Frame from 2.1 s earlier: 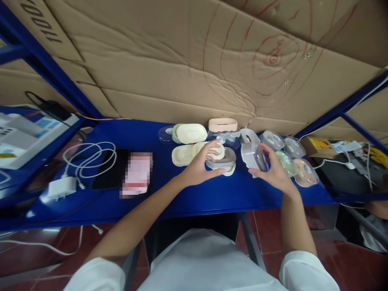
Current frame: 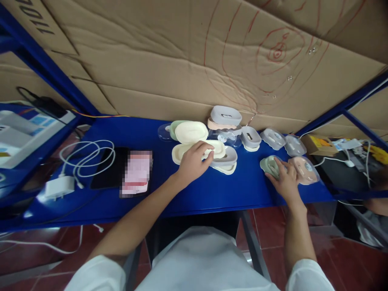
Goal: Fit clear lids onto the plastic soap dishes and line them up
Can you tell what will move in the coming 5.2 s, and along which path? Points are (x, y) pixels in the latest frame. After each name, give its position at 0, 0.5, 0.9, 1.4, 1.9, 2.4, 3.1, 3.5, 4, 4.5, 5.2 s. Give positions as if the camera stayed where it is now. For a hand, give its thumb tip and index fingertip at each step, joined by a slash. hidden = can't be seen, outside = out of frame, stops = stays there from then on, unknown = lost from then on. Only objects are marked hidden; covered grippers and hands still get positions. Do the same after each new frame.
green soap dish: (271, 167) (216, 150) (192, 129) (193, 121) (216, 107) (181, 117) stops
clear plastic lid: (272, 165) (217, 144) (226, 113) (215, 113) stops
cream soap dish tray: hidden hidden hidden hidden (188, 127) (187, 126) (192, 136) stops
cream soap dish tray: hidden hidden hidden hidden hidden (192, 118) (249, 125) (254, 129) stops
grey soap dish: (273, 139) (273, 139) (273, 139) (273, 139) (273, 139) (273, 139) (273, 139) (272, 138) (278, 131) (219, 152) (209, 144)
clear plastic lid: (274, 137) (274, 137) (274, 137) (274, 137) (274, 137) (274, 137) (274, 137) (273, 136) (281, 129) (252, 122) (248, 125)
left hand: (212, 153)/(215, 152) (216, 158)/(208, 129) (194, 132)/(179, 116) (189, 132)/(180, 115) (190, 130)/(175, 116) (187, 129)/(180, 115) (186, 131)/(176, 118) (187, 131)/(176, 121) (212, 149)/(209, 134) (219, 162)/(206, 131) (214, 153)/(199, 128)
right hand: (266, 172)/(273, 159) (218, 159)/(215, 136) (225, 116)/(224, 108) (202, 133)/(195, 129) (220, 114)/(217, 112) (195, 137)/(187, 131) (239, 124)/(240, 123) (272, 140)/(277, 135) (272, 137)/(284, 128) (246, 128)/(251, 118) (217, 162)/(210, 148)

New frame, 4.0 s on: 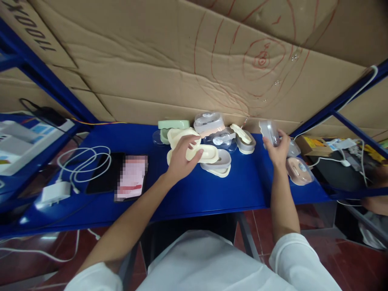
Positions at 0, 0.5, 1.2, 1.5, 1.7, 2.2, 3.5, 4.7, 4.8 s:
grey soap dish: (269, 133) (207, 154) (198, 148) (234, 131) (238, 127) stops
clear plastic lid: (272, 131) (242, 126) (237, 129) hidden hidden hidden hidden hidden hidden
cream soap dish tray: hidden hidden hidden (205, 152) (201, 150) (214, 156) (237, 161) hidden hidden
pink soap dish: (299, 171) (299, 171) (299, 171) (299, 171) (299, 171) (299, 171) (214, 163) (239, 158) (239, 158)
left hand: (204, 152)/(200, 137) (210, 165)/(199, 135) (206, 156)/(192, 132) (209, 162)/(196, 133) (208, 159)/(195, 135) (209, 162)/(202, 134) (214, 179)/(208, 143) (217, 179)/(214, 148) (218, 182)/(217, 150)
right hand: (265, 139)/(276, 131) (238, 131)/(244, 122) (208, 165)/(202, 151) (234, 142)/(227, 139) (236, 131)/(236, 126) (221, 167)/(216, 159) unknown

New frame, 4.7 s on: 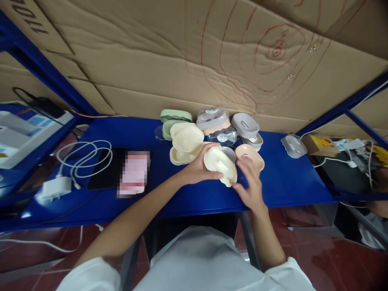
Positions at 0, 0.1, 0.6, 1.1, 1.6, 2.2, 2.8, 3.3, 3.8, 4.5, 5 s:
cream soap dish tray: (221, 165) (220, 167) (267, 160) stops
grey soap dish: (294, 146) (294, 146) (294, 146) (298, 143) (222, 160) (183, 123) (222, 131) (212, 145) stops
clear plastic lid: (295, 144) (295, 144) (295, 144) (301, 141) (224, 155) (211, 150) hidden hidden hidden hidden hidden
cream soap dish tray: hidden hidden hidden hidden hidden hidden (202, 142) (186, 124) (222, 138) (235, 149) (206, 188)
left hand: (224, 178)/(220, 145) (224, 181)/(223, 147) (223, 170)/(226, 150) (220, 165)/(225, 157) (219, 176)/(217, 139) (188, 133)/(161, 112) (203, 150)/(192, 122) (190, 135)/(169, 112) (202, 144)/(196, 125) (213, 188)/(215, 185) (200, 207)/(206, 196)
right hand: (233, 178)/(235, 161) (224, 187)/(224, 171) (268, 167)/(268, 163) (299, 142)/(307, 138) (224, 179)/(231, 162) (221, 161)/(220, 150) (233, 140)/(225, 137) (211, 155)/(215, 135) (222, 148)/(221, 143) (229, 153)/(229, 144) (209, 207)/(208, 200)

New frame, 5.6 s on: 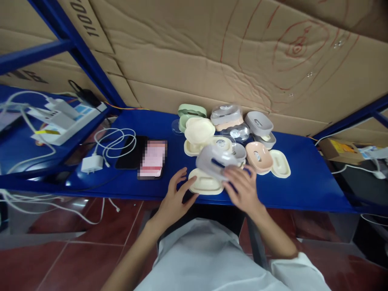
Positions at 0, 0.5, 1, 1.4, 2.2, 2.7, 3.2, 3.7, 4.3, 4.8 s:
grey soap dish: (217, 163) (205, 178) (204, 180) (204, 174) stops
clear plastic lid: hidden (219, 145) (219, 145) (219, 145) (219, 145) (218, 145) (203, 166) (206, 167) (204, 169) (204, 170)
left hand: (194, 192)/(196, 179) (197, 193)/(201, 183) (195, 195)/(203, 177) (197, 191)/(204, 175) (193, 187)/(200, 172) (199, 181)/(201, 167) (198, 183)/(193, 155) (197, 184)/(198, 159) stops
right hand: (225, 181)/(221, 173) (217, 193)/(207, 185) (213, 193)/(207, 183) (214, 190)/(209, 181) (223, 191)/(216, 180) (223, 156)/(219, 143) (212, 178)/(206, 171) (211, 182)/(207, 171) (214, 181)/(202, 176) (214, 182)/(201, 180)

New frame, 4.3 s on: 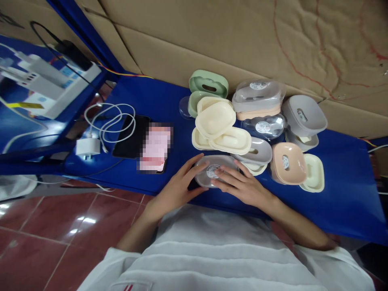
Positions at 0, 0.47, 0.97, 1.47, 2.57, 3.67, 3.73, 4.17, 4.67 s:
clear plastic lid: (259, 90) (259, 90) (259, 90) (259, 90) (259, 90) (259, 90) (259, 90) (258, 93) (291, 93)
pink soap dish: (289, 163) (289, 163) (289, 163) (289, 163) (268, 163) (219, 177) (219, 176) (220, 177) (222, 178)
grey soap dish: (215, 173) (215, 174) (214, 179) (373, 172) (357, 180) stops
clear plastic lid: (215, 171) (214, 172) (215, 177) (387, 173) (362, 177) stops
left hand: (205, 187)/(210, 162) (206, 189)/(209, 163) (206, 195)/(209, 169) (213, 190)/(221, 176) (209, 144)/(218, 137) (205, 187)/(210, 182) stops
right hand: (225, 186)/(211, 180) (224, 187)/(209, 185) (221, 195)/(212, 179) (349, 181)/outside (273, 185)/(275, 176) (233, 196)/(221, 188) (234, 195)/(222, 188) (257, 109)/(261, 81) (286, 111)/(299, 85)

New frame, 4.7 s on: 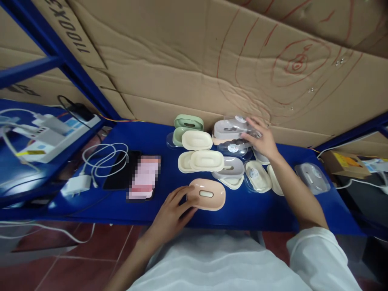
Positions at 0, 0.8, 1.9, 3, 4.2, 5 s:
clear plastic lid: (242, 124) (215, 183) (201, 190) (313, 158) (290, 160) (290, 160)
pink soap dish: (206, 195) (209, 194) (201, 194) (306, 158) (287, 163) (287, 163)
clear plastic lid: (255, 174) (255, 174) (255, 174) (255, 174) (254, 173) (211, 198)
left hand: (193, 206)/(199, 201) (195, 204)/(199, 193) (195, 208)/(193, 189) (158, 179)/(147, 163) (200, 207)/(206, 196) (200, 217)/(210, 206)
right hand: (242, 136)/(245, 120) (227, 198)/(220, 184) (214, 208)/(204, 198) (301, 166)/(322, 156) (247, 182)/(253, 170) (231, 212)/(224, 199)

